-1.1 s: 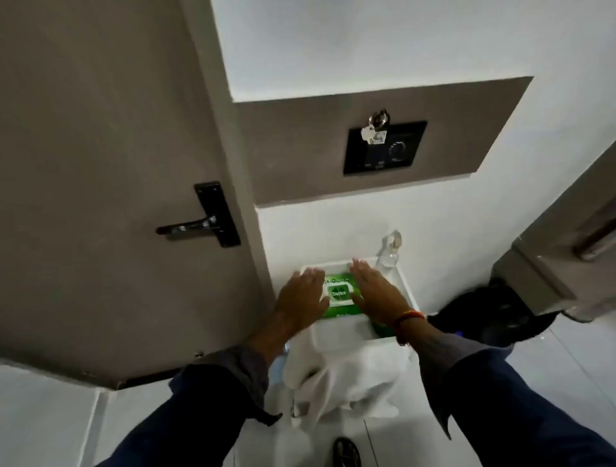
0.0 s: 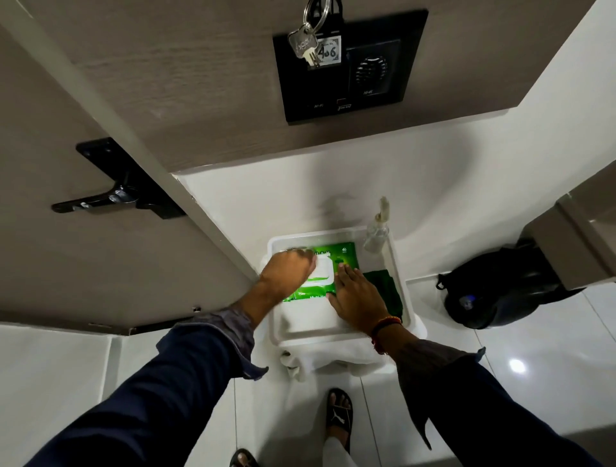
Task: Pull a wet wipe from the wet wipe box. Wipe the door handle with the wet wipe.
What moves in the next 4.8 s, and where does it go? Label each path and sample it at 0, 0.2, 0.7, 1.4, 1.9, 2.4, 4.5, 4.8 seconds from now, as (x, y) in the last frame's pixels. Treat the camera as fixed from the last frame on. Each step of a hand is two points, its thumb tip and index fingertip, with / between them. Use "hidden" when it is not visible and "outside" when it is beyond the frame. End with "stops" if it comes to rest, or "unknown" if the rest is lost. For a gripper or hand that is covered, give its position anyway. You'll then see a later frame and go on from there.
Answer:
white wet wipe: hidden hidden (315, 267) (304, 279) (158, 258) outside (67, 216) (69, 211)
white flip lid of the green Dettol wipe pack: (317, 262) (316, 250) (316, 253) (307, 273) stops
left hand: (310, 261)/(304, 262) (312, 237)/(306, 247) (312, 244)/(307, 254) (288, 272)/(289, 263) (142, 251)/(138, 243) outside (119, 212)/(81, 204) (101, 192)/(77, 200)
right hand: (329, 291)/(340, 266) (333, 285)/(340, 282) (334, 277)/(327, 273) (319, 279)/(320, 280) (181, 269)/(162, 274) (19, 241)/outside (96, 159)/(40, 80) (130, 111)/(95, 23)

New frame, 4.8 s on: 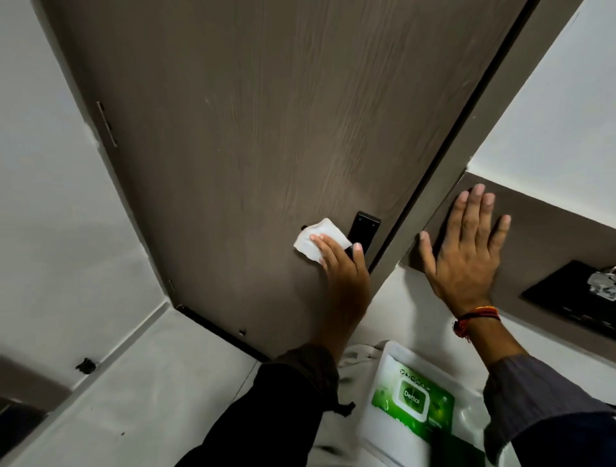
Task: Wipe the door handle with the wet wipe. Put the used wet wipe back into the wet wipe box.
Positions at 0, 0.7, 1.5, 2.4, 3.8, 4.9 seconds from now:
white wet wipe: (321, 241) (311, 231) (350, 235) (350, 241) (347, 252) (439, 407)
left hand: (354, 246)/(327, 236) (336, 234)/(320, 225) (335, 267)/(353, 246) (330, 268)/(353, 243) (336, 272)/(355, 255) (424, 399)/(432, 385)
right hand: (429, 228)/(472, 194) (426, 227)/(467, 194) (427, 224)/(467, 192) (427, 229)/(466, 196) (418, 250)/(443, 224) (459, 417)/(482, 406)

